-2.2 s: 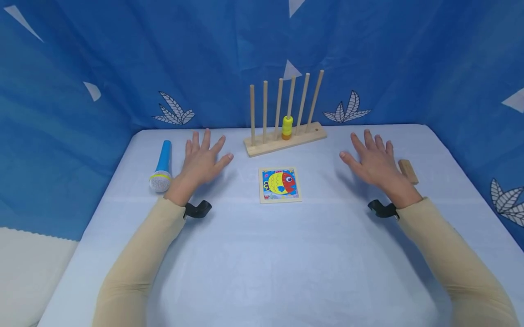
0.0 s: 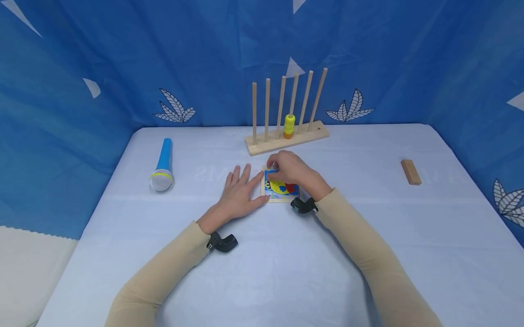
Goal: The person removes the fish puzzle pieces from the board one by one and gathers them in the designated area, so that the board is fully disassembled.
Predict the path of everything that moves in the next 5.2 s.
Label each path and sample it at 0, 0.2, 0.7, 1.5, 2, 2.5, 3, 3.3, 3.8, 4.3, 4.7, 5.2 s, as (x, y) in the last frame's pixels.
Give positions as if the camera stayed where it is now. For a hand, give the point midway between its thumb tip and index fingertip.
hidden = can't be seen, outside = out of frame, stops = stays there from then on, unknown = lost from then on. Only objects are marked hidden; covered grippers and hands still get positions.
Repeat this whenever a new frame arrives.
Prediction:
blue corner puzzle piece: (269, 174) (269, 174) (270, 174) (270, 173) (271, 172) (269, 171) (269, 172) (283, 163) (313, 170) stops
right hand: (266, 173) (267, 174) (267, 175) (267, 175) (267, 175) (265, 173) (265, 171) (282, 162) (311, 166) (312, 168) (312, 169) (312, 164)

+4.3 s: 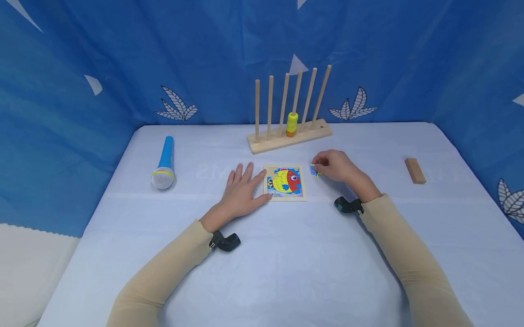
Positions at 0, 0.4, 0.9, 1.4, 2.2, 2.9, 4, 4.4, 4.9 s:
blue and yellow edge puzzle piece: (284, 173) (284, 173) (284, 173) (284, 173) (282, 173) (282, 172) (284, 170) (289, 167) (325, 163)
right hand: (315, 167) (315, 167) (315, 163) (287, 158) (280, 172) (280, 173) (281, 171) (289, 165) (327, 159)

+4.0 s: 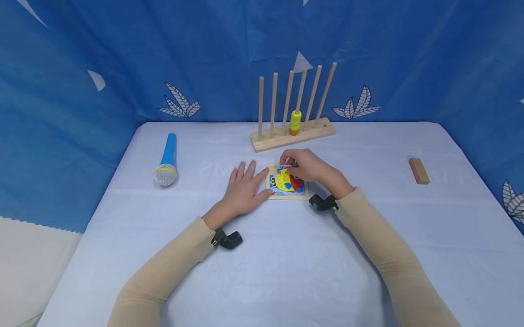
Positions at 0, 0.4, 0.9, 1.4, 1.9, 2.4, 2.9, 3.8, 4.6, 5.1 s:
blue and yellow edge puzzle piece: (287, 169) (292, 166) (328, 162) (331, 167) stops
right hand: (284, 169) (292, 163) (331, 158) (332, 164) (332, 167) (332, 167) (331, 167) (320, 155) (294, 172) (293, 171)

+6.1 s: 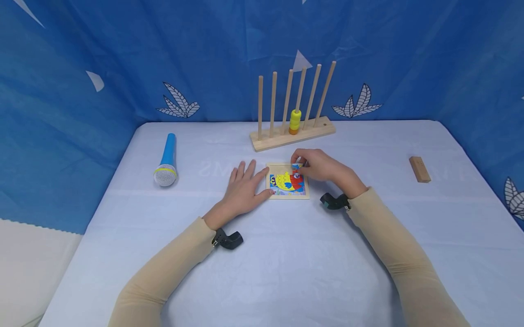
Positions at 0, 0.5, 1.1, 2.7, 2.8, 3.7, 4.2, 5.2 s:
blue and red corner puzzle piece: (296, 168) (312, 163) (348, 165) (344, 168) stops
right hand: (294, 169) (312, 160) (348, 161) (347, 165) (347, 165) (347, 164) (313, 160) (272, 181)

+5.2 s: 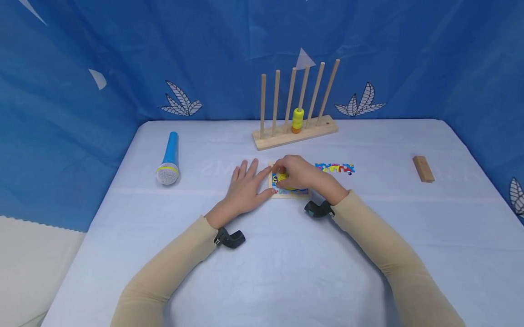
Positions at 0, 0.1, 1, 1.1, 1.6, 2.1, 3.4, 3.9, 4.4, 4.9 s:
fish tail puzzle piece: (278, 178) (278, 178) (279, 177) (279, 177) (279, 179) (279, 178) (280, 180) (316, 169) (322, 178) (322, 177)
right hand: (274, 180) (274, 180) (275, 180) (275, 180) (279, 178) (279, 179) (282, 180) (316, 169) (323, 176) (326, 177)

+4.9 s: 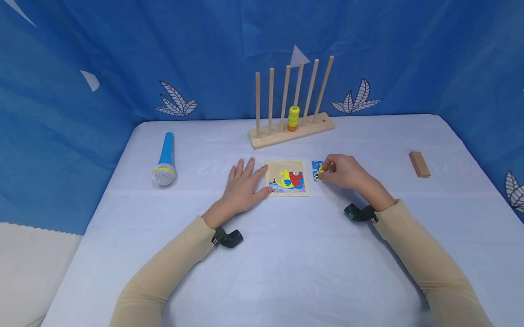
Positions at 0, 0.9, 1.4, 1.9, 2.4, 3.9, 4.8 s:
yellow fish body puzzle piece: (286, 176) (286, 176) (286, 176) (286, 176) (286, 175) (286, 173) (310, 159)
right hand: (323, 175) (324, 175) (325, 174) (313, 167) (284, 175) (283, 179) (310, 161)

